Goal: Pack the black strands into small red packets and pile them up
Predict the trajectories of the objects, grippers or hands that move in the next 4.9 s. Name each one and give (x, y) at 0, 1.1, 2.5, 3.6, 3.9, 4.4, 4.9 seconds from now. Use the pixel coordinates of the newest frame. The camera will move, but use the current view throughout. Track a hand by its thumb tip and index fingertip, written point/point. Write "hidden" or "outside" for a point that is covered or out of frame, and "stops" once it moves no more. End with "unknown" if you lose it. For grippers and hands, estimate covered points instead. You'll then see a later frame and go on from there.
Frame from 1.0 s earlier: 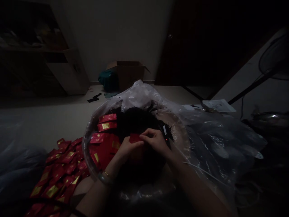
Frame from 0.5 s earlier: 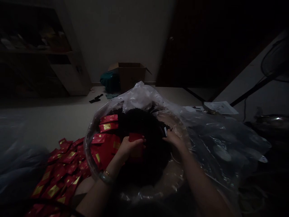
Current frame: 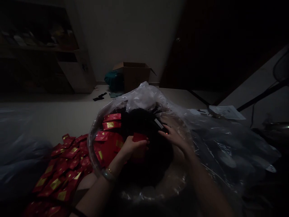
red packet with gold label: (140, 146) (142, 151) (140, 152) (140, 148) (139, 145) (147, 150) (96, 126)
small black handheld heat sealer: (160, 126) (146, 139) (147, 138) (146, 133) (152, 130) hidden hidden
left hand: (149, 141)/(147, 139) (150, 145)/(150, 141) (145, 137)/(145, 136) (146, 139)/(140, 128) (141, 132)/(140, 133) (140, 131)/(144, 139) (122, 141)/(120, 139)
right hand: (158, 131)/(157, 126) (152, 142)/(149, 141) (146, 141)/(144, 140) (148, 136)/(146, 132) (152, 134)/(154, 127) (150, 135)/(150, 137) (157, 137)/(152, 123)

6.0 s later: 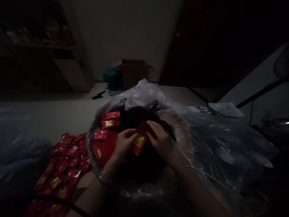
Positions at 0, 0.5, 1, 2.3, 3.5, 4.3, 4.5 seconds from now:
red packet with gold label: (140, 139) (145, 131) (146, 133) (135, 132) (138, 134) (125, 136) (129, 136)
left hand: (140, 134)/(138, 131) (141, 136)/(142, 130) (142, 139)/(142, 132) (136, 136)/(134, 127) (140, 139)/(140, 131) (123, 129)/(126, 130) (124, 130)/(127, 131)
right hand: (148, 131)/(144, 123) (147, 132)/(147, 135) (142, 137)/(140, 138) (152, 130)/(148, 127) (148, 134)/(147, 130) (148, 135)/(144, 131) (141, 143)/(141, 125)

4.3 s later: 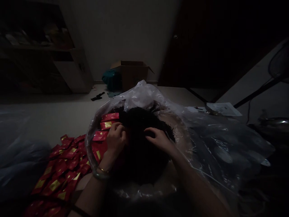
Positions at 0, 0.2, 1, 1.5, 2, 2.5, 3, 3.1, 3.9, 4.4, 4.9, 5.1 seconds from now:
red packet with gold label: (125, 137) (128, 137) (137, 141) (139, 144) (139, 144) (142, 145) (138, 143) (139, 143) (141, 145) (143, 135) stops
left hand: (122, 130)/(126, 131) (123, 131)/(127, 132) (135, 136)/(139, 138) (141, 140)/(144, 140) (139, 137)/(140, 138) (142, 142)/(143, 142) (140, 138)/(141, 138) (140, 138)/(141, 138) (140, 141)/(142, 140) (145, 148)/(146, 139) (146, 147)/(148, 144) (146, 147)/(148, 143)
right hand: (148, 136)/(144, 132) (140, 144)/(140, 126) (145, 129)/(143, 125) (146, 130)/(146, 126) (143, 135)/(142, 132) (145, 145)/(141, 144) (144, 137)/(138, 124) (143, 138)/(137, 128) (142, 143)/(135, 134) (145, 137)/(144, 138) (146, 136)/(142, 138) (145, 137)/(142, 140)

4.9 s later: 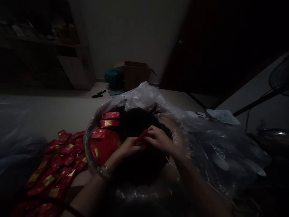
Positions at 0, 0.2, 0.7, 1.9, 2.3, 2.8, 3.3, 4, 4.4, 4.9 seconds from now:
small black handheld heat sealer: hidden hidden hidden hidden hidden (155, 134) (153, 132) (143, 135) stops
red packet with gold label: (141, 137) (142, 137) (141, 143) (137, 145) (137, 142) (133, 140) (134, 141) (137, 148) stops
left hand: (145, 148)/(147, 145) (145, 148)/(146, 144) (147, 151)/(146, 146) (140, 133)/(141, 141) (144, 141)/(143, 139) (140, 135)/(140, 132) (140, 135)/(140, 134) (146, 144)/(143, 143) stops
right hand: (145, 137)/(141, 138) (145, 138)/(141, 140) (145, 137)/(142, 136) (143, 135)/(143, 135) (145, 128)/(144, 129) (153, 139)/(154, 137) (153, 141)/(152, 134) (142, 143)/(140, 134) stops

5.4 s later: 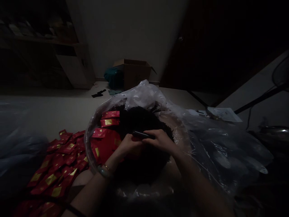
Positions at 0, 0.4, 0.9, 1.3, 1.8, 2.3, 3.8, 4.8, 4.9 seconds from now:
small black handheld heat sealer: (143, 135) (144, 133) (144, 134) (144, 128) hidden hidden hidden (157, 135) (157, 135)
red packet with gold label: (137, 148) (135, 146) (135, 146) (135, 143) (136, 141) (145, 148) (132, 129) (133, 132) (131, 135)
left hand: (147, 142)/(145, 141) (141, 132)/(141, 130) (139, 132)/(140, 132) (142, 136)/(140, 128) (139, 131)/(139, 134) (135, 129)/(142, 134) (136, 132)/(121, 117) (125, 126)/(125, 121) (123, 124)/(123, 122)
right hand: (143, 140)/(140, 135) (144, 139)/(140, 133) (142, 140)/(138, 135) (144, 135)/(142, 127) (146, 130)/(143, 128) (148, 133)/(148, 136) (144, 136)/(140, 132) (139, 135)/(140, 134) (137, 137)/(138, 135)

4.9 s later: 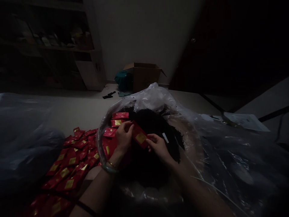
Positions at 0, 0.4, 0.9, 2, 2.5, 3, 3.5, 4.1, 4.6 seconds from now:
red packet with gold label: hidden hidden (130, 132) (136, 160) (137, 157) (144, 154) (160, 128) (149, 135) (150, 138)
left hand: (132, 125)/(132, 123) (116, 119)/(116, 120) (127, 125)/(128, 130) (147, 142)/(137, 147) (143, 134)/(138, 145) (147, 140)/(145, 149) (128, 140)/(133, 133) (142, 141)/(147, 130) (147, 144)/(150, 132)
right hand: (145, 139)/(146, 137) (138, 149)/(137, 138) (141, 140)/(139, 136) (143, 159)/(145, 157) (139, 149)/(139, 154) (142, 156)/(141, 158) (166, 129)/(161, 126) (150, 139)/(144, 136) (153, 132)/(144, 138)

